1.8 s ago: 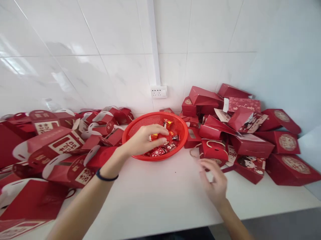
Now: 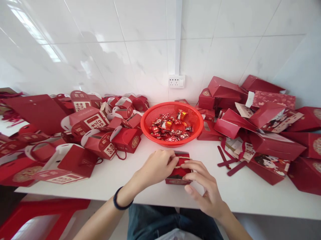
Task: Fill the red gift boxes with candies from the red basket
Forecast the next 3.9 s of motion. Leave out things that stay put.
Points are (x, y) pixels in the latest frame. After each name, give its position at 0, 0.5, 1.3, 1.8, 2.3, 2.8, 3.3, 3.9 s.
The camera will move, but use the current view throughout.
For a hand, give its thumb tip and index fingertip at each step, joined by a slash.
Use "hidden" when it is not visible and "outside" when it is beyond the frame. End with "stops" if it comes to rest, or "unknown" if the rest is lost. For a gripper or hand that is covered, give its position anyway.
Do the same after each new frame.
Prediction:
small red gift box with twine handles: (179, 169) (176, 169) (166, 169) (162, 169) (163, 168) (169, 166) stops
left hand: (177, 157)/(173, 165) (182, 166)/(190, 159) (167, 156)/(170, 156) (145, 170)/(162, 153) (157, 179)/(159, 147) (160, 175)/(161, 145) (163, 130)/(164, 130) (164, 137)/(168, 135)
right hand: (187, 184)/(183, 183) (208, 169)/(204, 166) (176, 185)/(172, 183) (169, 183)/(158, 172) (175, 180)/(176, 152) (182, 172)/(184, 151) (182, 124)/(180, 123) (175, 123)/(174, 122)

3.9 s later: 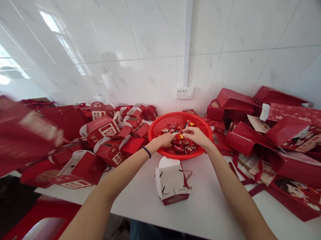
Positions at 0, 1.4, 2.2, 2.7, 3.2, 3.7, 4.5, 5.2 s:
handful of wrapped candies: hidden (190, 127) (185, 132) (183, 133) (185, 131) (190, 127) (191, 127) (198, 123)
left hand: (171, 148)/(175, 147) (180, 159)/(178, 157) (183, 130)/(180, 130) (182, 128)/(182, 126) (183, 125)/(185, 129) (189, 129)/(187, 131) (170, 155)/(174, 154) (178, 136)/(180, 135)
right hand: (182, 135)/(181, 134) (185, 129)/(187, 128) (187, 126)/(188, 126) (182, 138)/(185, 132) (186, 133)/(188, 128) (184, 131)/(187, 128) (187, 131)/(191, 127) (196, 126)/(199, 120)

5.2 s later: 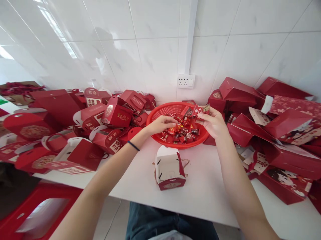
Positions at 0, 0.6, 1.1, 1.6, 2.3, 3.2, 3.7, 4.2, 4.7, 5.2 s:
small red gift box with twine handles: (170, 169) (170, 169) (171, 173) (172, 174) (172, 175) (175, 178) (176, 173) (177, 173) (178, 171) (180, 172)
handful of wrapped candies: (199, 112) (191, 122) (173, 154) (172, 157) (171, 181) hidden hidden hidden hidden hidden
red and orange wrapped candy: (177, 127) (167, 157) hidden hidden hidden hidden hidden hidden hidden hidden
left hand: (176, 125)/(179, 125) (168, 157)/(175, 148) (155, 169)/(167, 158) (154, 176)/(168, 159) (157, 179)/(169, 159) (169, 172)/(179, 148) (176, 181)/(177, 163) (174, 181)/(176, 163) (173, 169)/(178, 154) (174, 163)/(190, 152)
right hand: (196, 116)/(200, 110) (192, 126)/(194, 118) (173, 161)/(174, 160) (171, 163)/(171, 164) (186, 182)/(178, 165) (183, 182)/(180, 174) (184, 174)/(185, 163) (193, 162)/(193, 157) (188, 156)/(185, 154) (190, 156)/(187, 149)

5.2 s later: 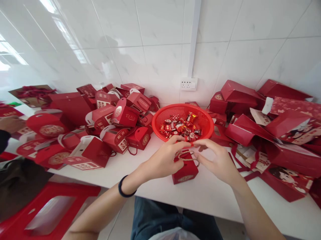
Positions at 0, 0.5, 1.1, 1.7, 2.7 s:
small red gift box with twine handles: (184, 167) (184, 168) (183, 167) (181, 167) (154, 131)
left hand: (179, 159)/(194, 149) (183, 162)/(193, 146) (194, 158)/(191, 145) (193, 146)/(192, 138) (164, 106)/(168, 105)
right hand: (194, 152)/(191, 145) (189, 152)/(189, 155) (188, 150)/(183, 151) (189, 183)/(195, 144) (198, 168)/(201, 148)

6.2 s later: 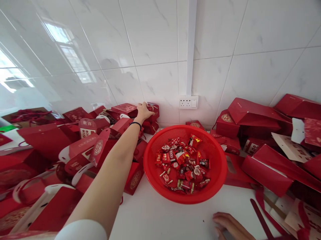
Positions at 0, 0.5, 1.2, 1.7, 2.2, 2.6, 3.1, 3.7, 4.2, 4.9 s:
small red gift box with twine handles: (152, 111) (149, 114) (146, 116) stops
left hand: (153, 115)/(148, 108) (151, 118)/(147, 110) (156, 129)/(156, 129) (159, 127)/(160, 128) (167, 160)/(170, 157) (170, 182)/(175, 169) (174, 179)/(171, 174) (174, 177)/(172, 171) (173, 175)/(171, 167) (172, 179)/(170, 170)

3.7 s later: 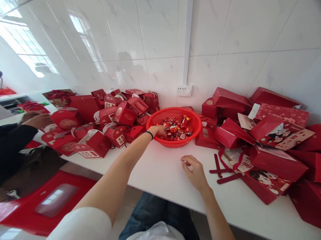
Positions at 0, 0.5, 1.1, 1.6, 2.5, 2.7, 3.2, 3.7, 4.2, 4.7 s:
red floral gift box: (279, 134) (279, 134) (279, 134) (279, 134) (272, 129) (271, 129) (233, 123) (181, 159) (162, 153) (161, 153)
left hand: (165, 139)/(165, 137) (165, 138)/(165, 135) (164, 141)/(164, 137) (168, 139)/(165, 138) (172, 140)/(176, 141) (173, 140)/(178, 142) (176, 133)/(180, 132) (180, 143)/(184, 127) (158, 144)/(161, 141) (157, 123)/(161, 123)
right hand: (183, 162)/(179, 163) (178, 165)/(173, 166) (179, 163)/(174, 163) (219, 146)/(219, 145) (251, 138)/(248, 138) (246, 140)/(245, 139) (254, 93)/(257, 97) (180, 139)/(180, 143) (174, 136)/(174, 136) (180, 142)/(174, 131)

